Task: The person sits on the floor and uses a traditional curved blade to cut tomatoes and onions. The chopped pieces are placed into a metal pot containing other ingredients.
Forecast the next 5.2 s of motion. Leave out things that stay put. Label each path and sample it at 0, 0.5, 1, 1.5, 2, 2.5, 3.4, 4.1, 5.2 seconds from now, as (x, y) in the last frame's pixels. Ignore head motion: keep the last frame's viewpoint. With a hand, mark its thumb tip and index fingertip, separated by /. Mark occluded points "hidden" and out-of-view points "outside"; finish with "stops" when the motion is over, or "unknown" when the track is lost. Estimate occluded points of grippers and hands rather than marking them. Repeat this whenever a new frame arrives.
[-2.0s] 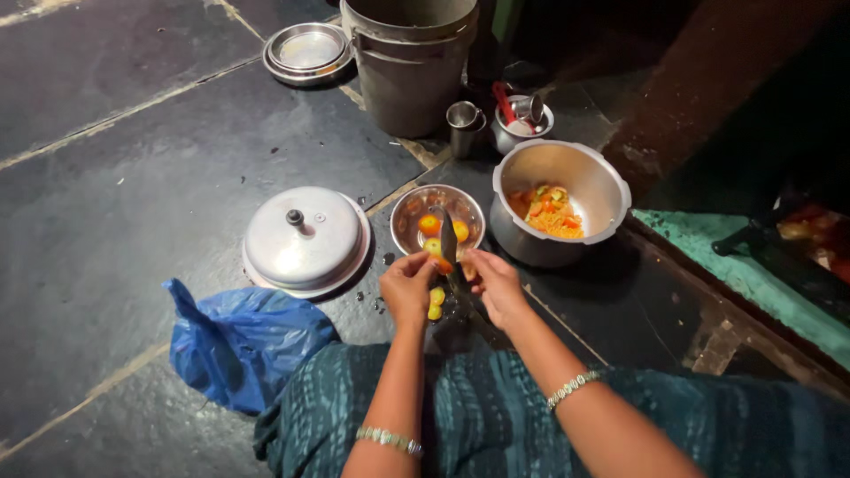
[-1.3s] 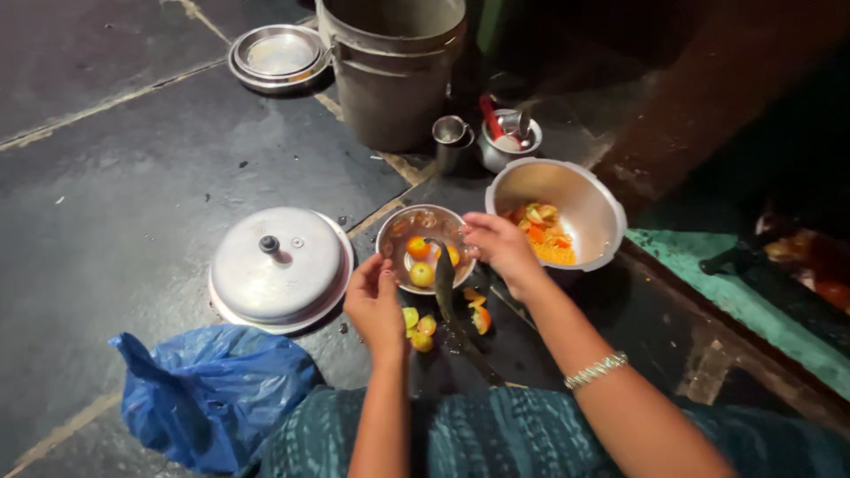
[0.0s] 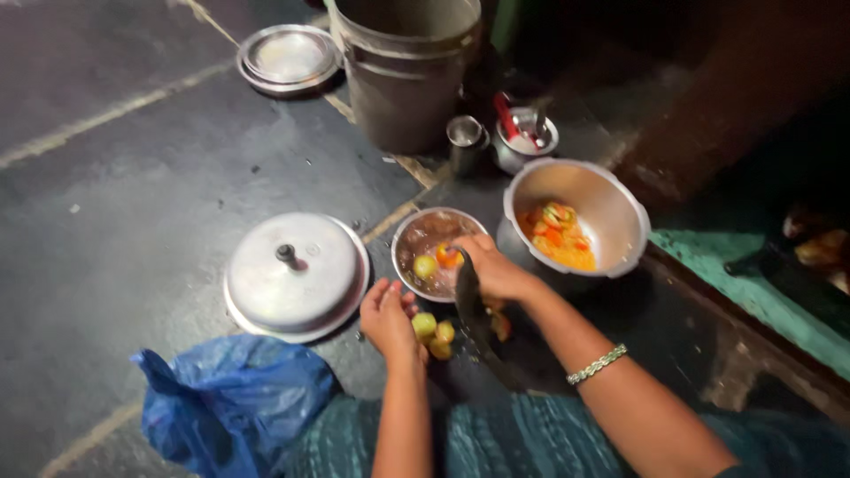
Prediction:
red-orange tomato: (493, 255) (520, 302) (494, 306) (494, 301) (483, 315) (481, 320) (493, 288) (489, 308) (489, 296)
left hand: (392, 285)/(386, 277) (507, 317)/(499, 301) (489, 323)/(476, 309) (489, 319)/(477, 302) (483, 325)/(473, 319) (482, 324)/(473, 321) (483, 353)/(475, 333) (485, 317)/(473, 295) (454, 306)/(435, 304)
right hand: (454, 274)/(449, 243) (537, 286)/(514, 272) (508, 311)/(497, 282) (502, 304)/(495, 277) (490, 311)/(482, 292) (483, 311)/(478, 297) (484, 287)/(495, 271) (502, 317)/(490, 288) (485, 299)/(481, 281)

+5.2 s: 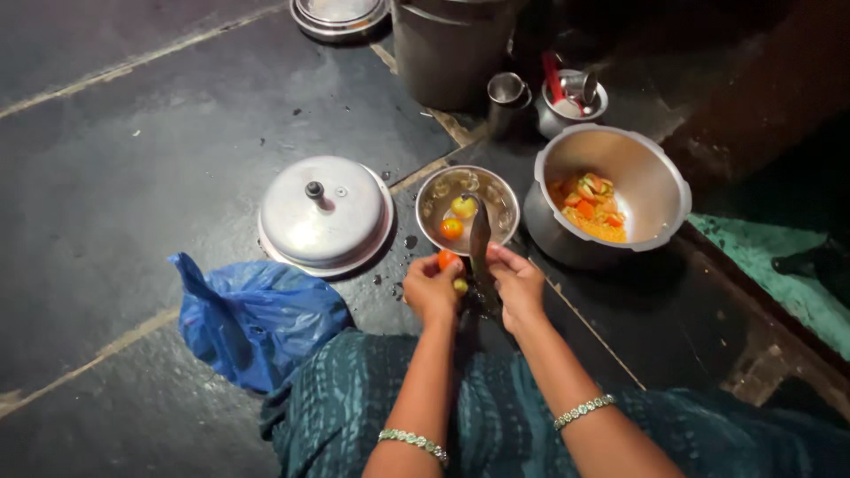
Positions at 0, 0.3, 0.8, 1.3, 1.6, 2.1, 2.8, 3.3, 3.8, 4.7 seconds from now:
red-orange tomato: (491, 255) (517, 238) (518, 249) (479, 266) (472, 261) (462, 264) (481, 252) (463, 289) (550, 243) hidden
red-orange tomato half: (448, 260) (406, 259) (411, 286) (407, 288) (407, 288) (407, 288) (407, 288) (407, 288) (423, 283) (448, 274)
left hand: (456, 261)/(438, 259) (411, 249)/(414, 248) (401, 282)/(389, 280) (482, 272)/(472, 250) (476, 269)/(465, 254) (469, 269)/(450, 254) (477, 265)/(469, 249) (468, 287)/(462, 280) (423, 245)/(418, 237) (444, 290)/(440, 273)
right hand: (488, 259)/(486, 241) (537, 229)/(507, 225) (542, 243)/(519, 226) (498, 258)/(486, 251) (487, 262)/(481, 248) (496, 262)/(488, 248) (490, 255)/(483, 237) (480, 282)/(470, 267) (579, 222)/(549, 213) (498, 274)/(487, 255)

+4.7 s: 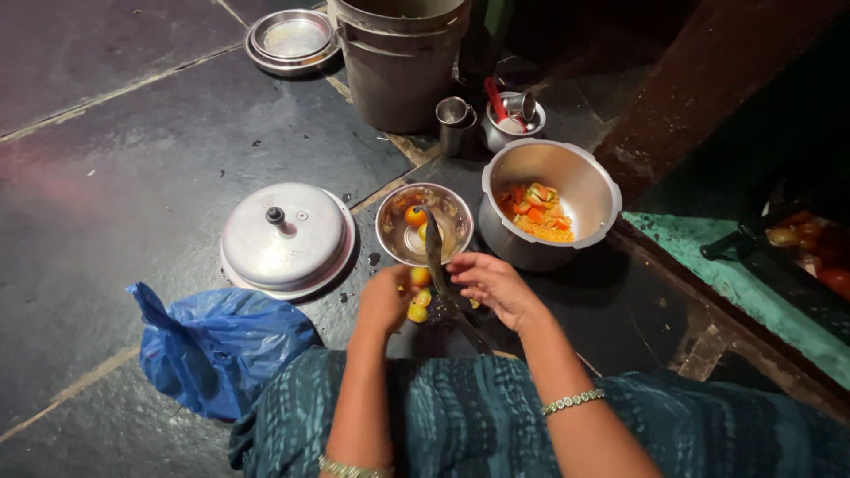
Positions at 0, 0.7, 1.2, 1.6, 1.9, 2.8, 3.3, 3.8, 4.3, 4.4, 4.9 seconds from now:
red-orange tomato half: (418, 276) (437, 258) (425, 293) (443, 254) (444, 255) (431, 266) (440, 249) (432, 279) (496, 270) (533, 220) hidden
left hand: (416, 292)/(411, 276) (445, 266)/(433, 254) (434, 296)/(418, 291) (442, 268)/(433, 247) (447, 263)/(435, 247) (431, 268)/(421, 251) (437, 256)/(432, 253) (436, 280)/(431, 286) (463, 260)/(456, 242) (411, 243)/(407, 233) (386, 251)/(379, 241)
right hand: (463, 272)/(453, 256) (458, 255)/(452, 245) (450, 280)/(443, 270) (468, 255)/(452, 241) (462, 251)/(451, 241) (469, 263)/(453, 261) (454, 248)/(450, 239) (450, 279)/(442, 269) (512, 238)/(494, 234) (579, 211)/(540, 191) (428, 242)/(407, 215)

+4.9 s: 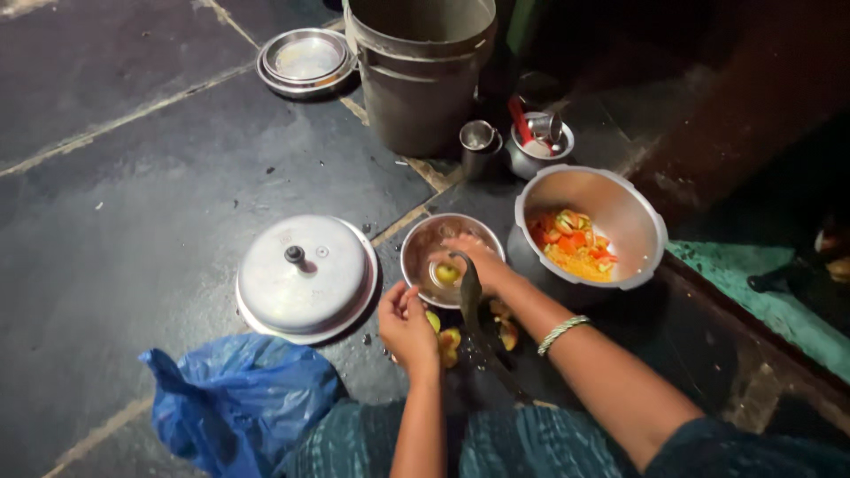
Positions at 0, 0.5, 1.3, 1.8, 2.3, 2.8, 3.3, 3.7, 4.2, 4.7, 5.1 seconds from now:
yellow-green tomato: (446, 274) (442, 255) (446, 244) (448, 235) (515, 251) (591, 270) (570, 347) (542, 328) (558, 346) (507, 328) (503, 298)
curved cutting blade on wooden base: (471, 307) (471, 307) (471, 307) (471, 307) (471, 307) (471, 307) (471, 307) (472, 340) (457, 309) (459, 323) (494, 320)
left hand: (411, 297)/(403, 285) (414, 296)/(407, 283) (414, 295)/(409, 284) (407, 302)/(402, 289) (433, 317)/(411, 308) (712, 472)/(667, 464) (597, 427)/(577, 413) (438, 325)/(429, 282) (465, 320)/(449, 264) (463, 325)/(460, 270) (475, 312)/(474, 307)
right hand: (454, 281)/(431, 253) (431, 262)/(438, 264) (437, 255)/(431, 225) (433, 240)/(437, 221) (466, 256)/(450, 241) (581, 283)/(574, 232) (568, 319)/(553, 309) (545, 306)/(530, 294) (546, 321)/(533, 325) (513, 313)/(495, 304) (514, 290)/(498, 277)

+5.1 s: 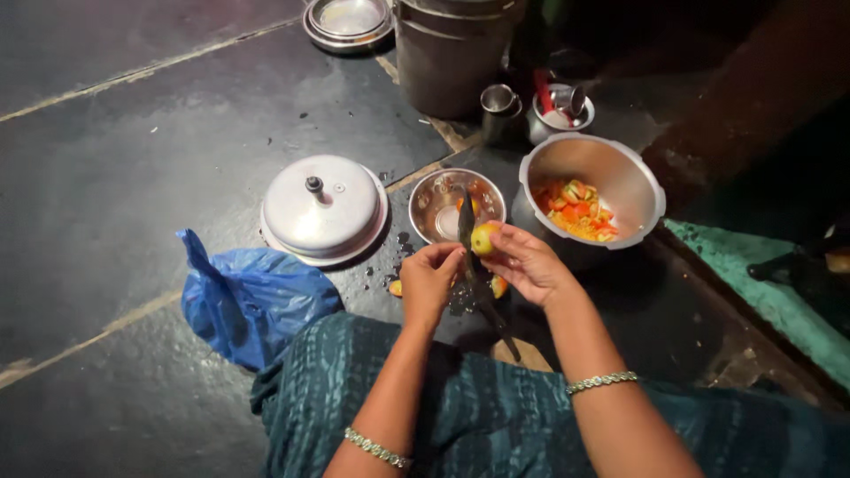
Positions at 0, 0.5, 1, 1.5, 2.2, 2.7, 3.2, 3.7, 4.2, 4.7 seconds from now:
yellow-green tomato: (486, 239) (488, 239) (485, 240) (477, 269) (491, 257) (500, 251) (496, 254) (480, 241) (465, 256) (502, 233)
left hand: (461, 251)/(461, 247) (476, 252)/(473, 242) (475, 253)/(472, 245) (471, 274)/(466, 273) (485, 286)/(470, 286) (480, 280)/(460, 278) (486, 270)/(473, 247) (487, 251)/(468, 230) (471, 259)/(458, 257) (420, 236)/(433, 233)
right hand: (500, 237)/(489, 227) (494, 246)/(492, 224) (489, 246)/(490, 226) (484, 263)/(483, 255) (486, 263)/(496, 246) (516, 233)/(493, 238) (512, 255)/(496, 234) (497, 246)/(491, 226) (483, 255)/(479, 243) (525, 226)/(502, 217)

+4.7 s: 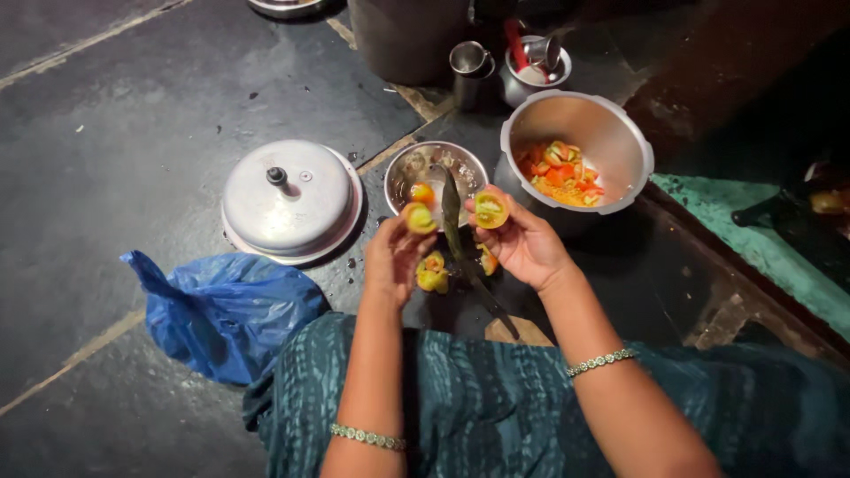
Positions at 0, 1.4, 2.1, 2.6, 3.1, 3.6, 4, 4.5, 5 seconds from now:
yellow-green tomato: (489, 210) (467, 229) (454, 225) (446, 247) (467, 237) (467, 224) (456, 243) (480, 248) (505, 253)
yellow-green tomato half: (420, 218) (398, 282) (398, 282) (398, 282) (398, 282) (398, 282) (398, 282) (398, 282) hidden
left hand: (401, 221)/(415, 215) (473, 242)/(461, 218) (459, 232)/(447, 221) (449, 250)/(432, 249) (471, 248)/(462, 234) (461, 228)/(455, 222) (457, 244)/(446, 243) (446, 255)/(441, 255) (460, 233)/(449, 210)
right hand: (512, 200)/(488, 192) (489, 226)/(472, 209) (474, 221)/(466, 213) (469, 238)/(462, 232) (484, 237)/(471, 221) (482, 220)/(470, 206) (471, 236)/(464, 223) (473, 244)/(467, 236) (520, 227)/(501, 227)

